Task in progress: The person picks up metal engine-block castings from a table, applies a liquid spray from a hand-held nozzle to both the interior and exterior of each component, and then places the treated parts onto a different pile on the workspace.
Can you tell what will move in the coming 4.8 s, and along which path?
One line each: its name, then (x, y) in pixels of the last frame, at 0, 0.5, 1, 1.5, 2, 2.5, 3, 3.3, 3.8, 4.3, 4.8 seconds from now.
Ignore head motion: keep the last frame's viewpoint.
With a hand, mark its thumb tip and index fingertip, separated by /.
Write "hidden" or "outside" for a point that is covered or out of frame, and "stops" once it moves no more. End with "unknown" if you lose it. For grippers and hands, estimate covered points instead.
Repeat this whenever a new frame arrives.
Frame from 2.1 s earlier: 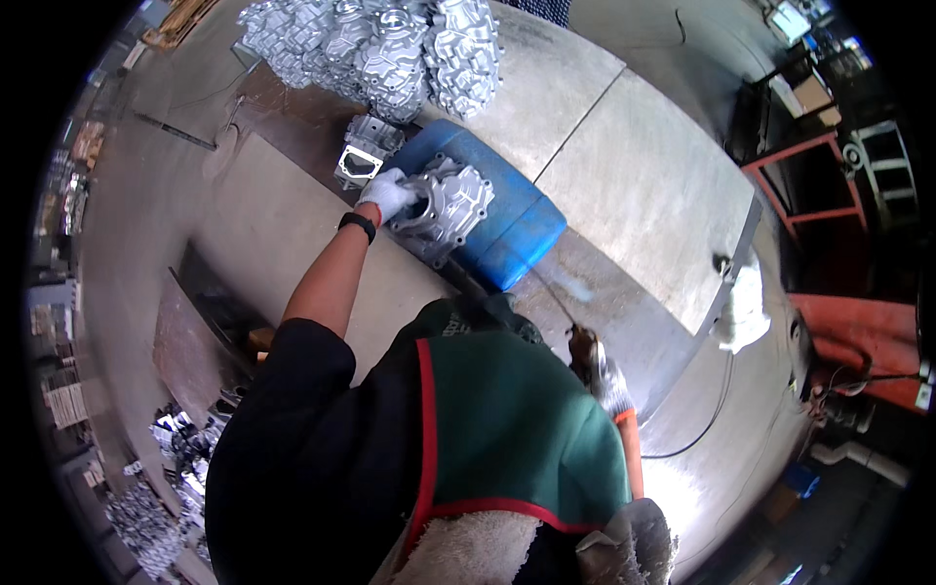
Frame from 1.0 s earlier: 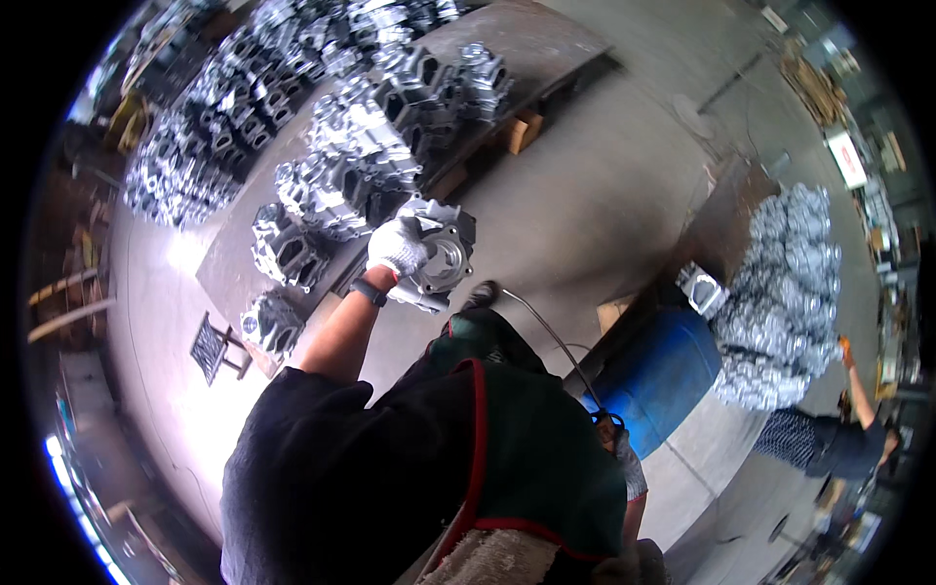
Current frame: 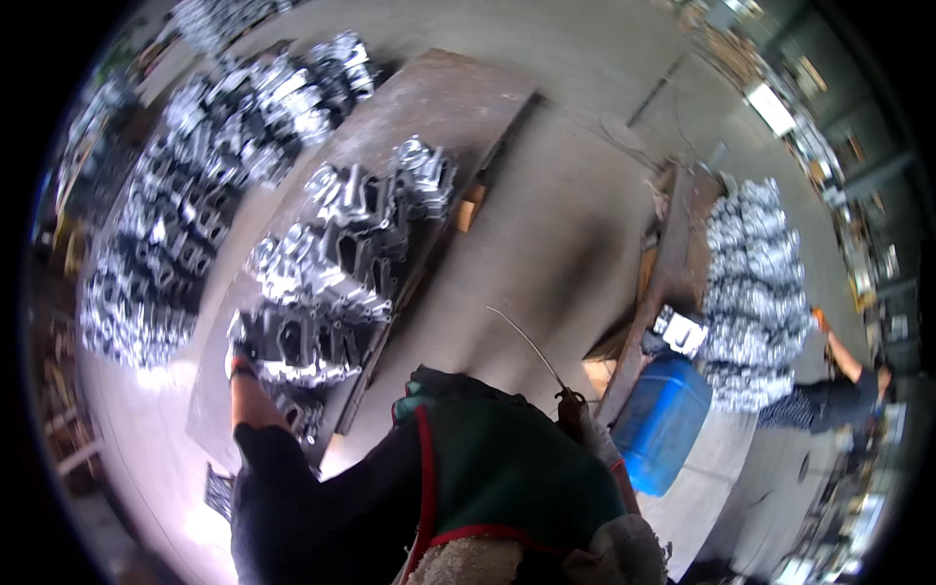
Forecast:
silver engine casting: (300, 344) (294, 348) (342, 270) (380, 223) hidden hidden hidden hidden hidden hidden hidden
orange spray gun with long nozzle: (572, 412) (574, 425) (599, 481) (578, 526) (600, 533) (590, 542) stops
silver engine casting: (677, 332) (677, 332) (677, 332) (677, 332) (677, 332) (671, 327) (656, 316) (690, 319) (709, 411) (671, 459) (667, 456)
left hand: (229, 336)/(245, 335) (225, 297)/(227, 299) (363, 295)/(366, 299) (418, 319)/(413, 317) (516, 298)/(512, 293) (680, 306)/(665, 296) (655, 297)/(650, 293) (685, 289)/(687, 291) (704, 385)/(713, 388) (677, 449)/(697, 444) (655, 437)/(682, 435)
right hand: (556, 393)/(554, 388) (586, 420)/(564, 427) (609, 481)/(587, 480) (571, 523)/(567, 522) (592, 528)/(587, 531) (550, 538)/(542, 540) (538, 520)/(524, 519) (542, 515)/(531, 512) (546, 517)/(539, 513) (495, 500)/(490, 494) (483, 482)/(480, 476)

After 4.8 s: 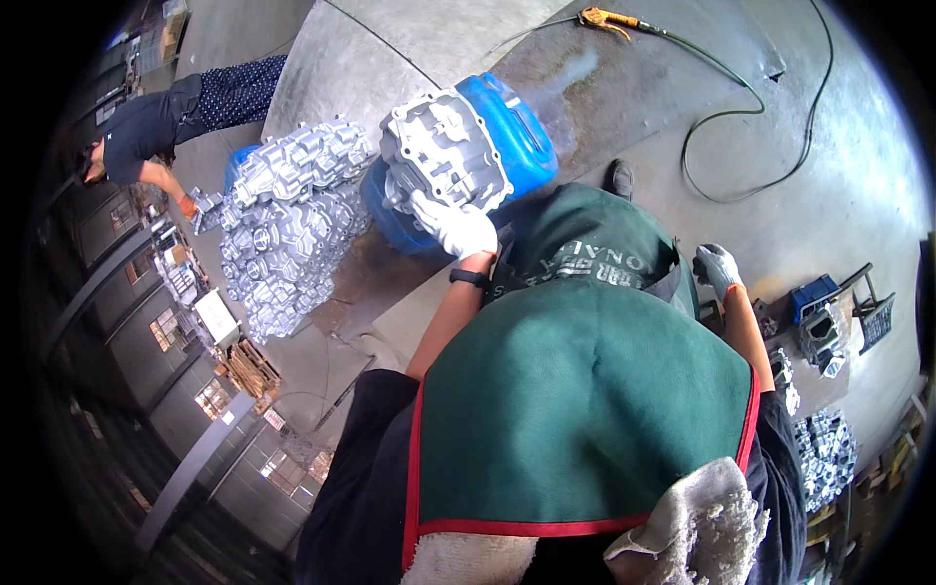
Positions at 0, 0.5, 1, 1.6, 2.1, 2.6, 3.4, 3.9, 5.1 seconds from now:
orange spray gun with long nozzle: (605, 20) (605, 20) (605, 20) (605, 20) (610, 19) (657, 56) (588, 207) (635, 230) (627, 214)
silver engine casting: (443, 154) (442, 154) (446, 155) (444, 164) (438, 176) (439, 171) (440, 155) stops
left hand: (459, 200)/(414, 190) (486, 195)/(411, 193) (410, 149)/(369, 155) (430, 171)/(379, 166) (416, 202)/(370, 184) (421, 187)/(376, 170) (391, 174)/(362, 169) (397, 189)/(379, 181) (398, 192)/(391, 183)
right hand: (698, 247)/(694, 250) (676, 253)/(672, 255) (588, 196)/(587, 189) (640, 66)/(636, 57) (625, 26)/(634, 29) (687, 106)/(669, 111) (599, 223)/(596, 247) (643, 241)/(638, 253) (627, 222)/(622, 231)

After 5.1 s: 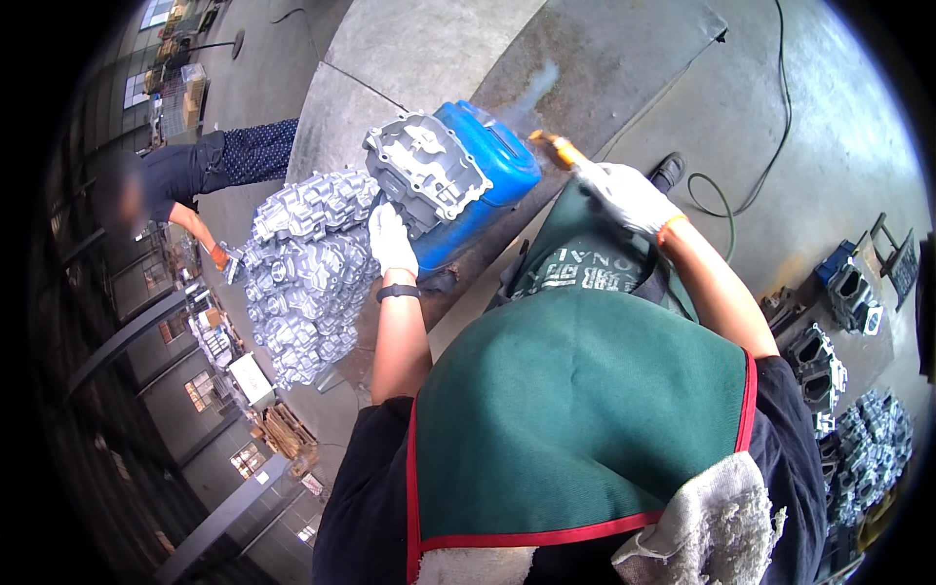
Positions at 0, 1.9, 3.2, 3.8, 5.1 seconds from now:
orange spray gun with long nozzle: (566, 154) (692, 194) (772, 256) (698, 307) (596, 272)
silver engine casting: (854, 300) (860, 304) (843, 153) (737, 111) (652, 210)
left hand: (388, 208)/(384, 204) (669, 125)/(696, 148) (746, 179)/(745, 144) (669, 221)/(653, 181) (607, 238)/(595, 238)
right hand: (578, 171)/(590, 195) (836, 293)/(828, 294) (889, 235)/(875, 201) (764, 96)/(730, 92) (697, 232)/(693, 236)

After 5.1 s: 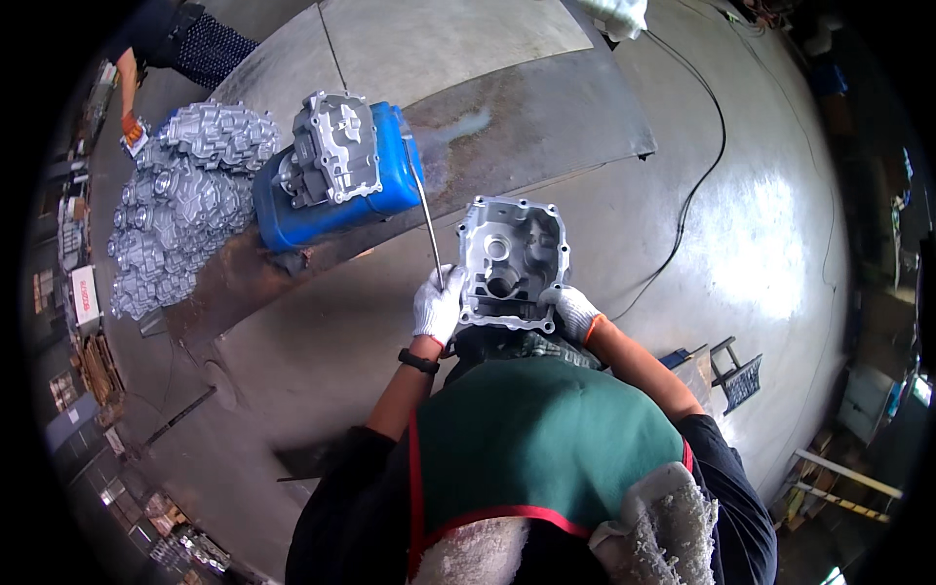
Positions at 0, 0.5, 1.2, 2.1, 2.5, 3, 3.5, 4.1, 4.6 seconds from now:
orange spray gun with long nozzle: (443, 300) (398, 343) (421, 281) (466, 17) (539, 41) (520, 45) (585, 98) (546, 251) (348, 254)
silver engine casting: (512, 265) (507, 148) (510, 126) stops
left hand: (463, 276)/(452, 272) (383, 307)/(399, 304) (340, 253)/(374, 241) (373, 350)/(383, 345) (407, 386)/(408, 386) (410, 366)/(408, 367) (432, 392)/(427, 393) (423, 408)/(419, 409) (437, 405)/(433, 408)
right hand: (542, 297)/(537, 300) (527, 179)/(527, 181) (498, 210)/(500, 193) (454, 21)/(455, 45) (534, 31)/(534, 62) (511, 33)/(523, 71) (576, 97)/(585, 121) (536, 251)/(555, 267) (346, 265)/(373, 255)

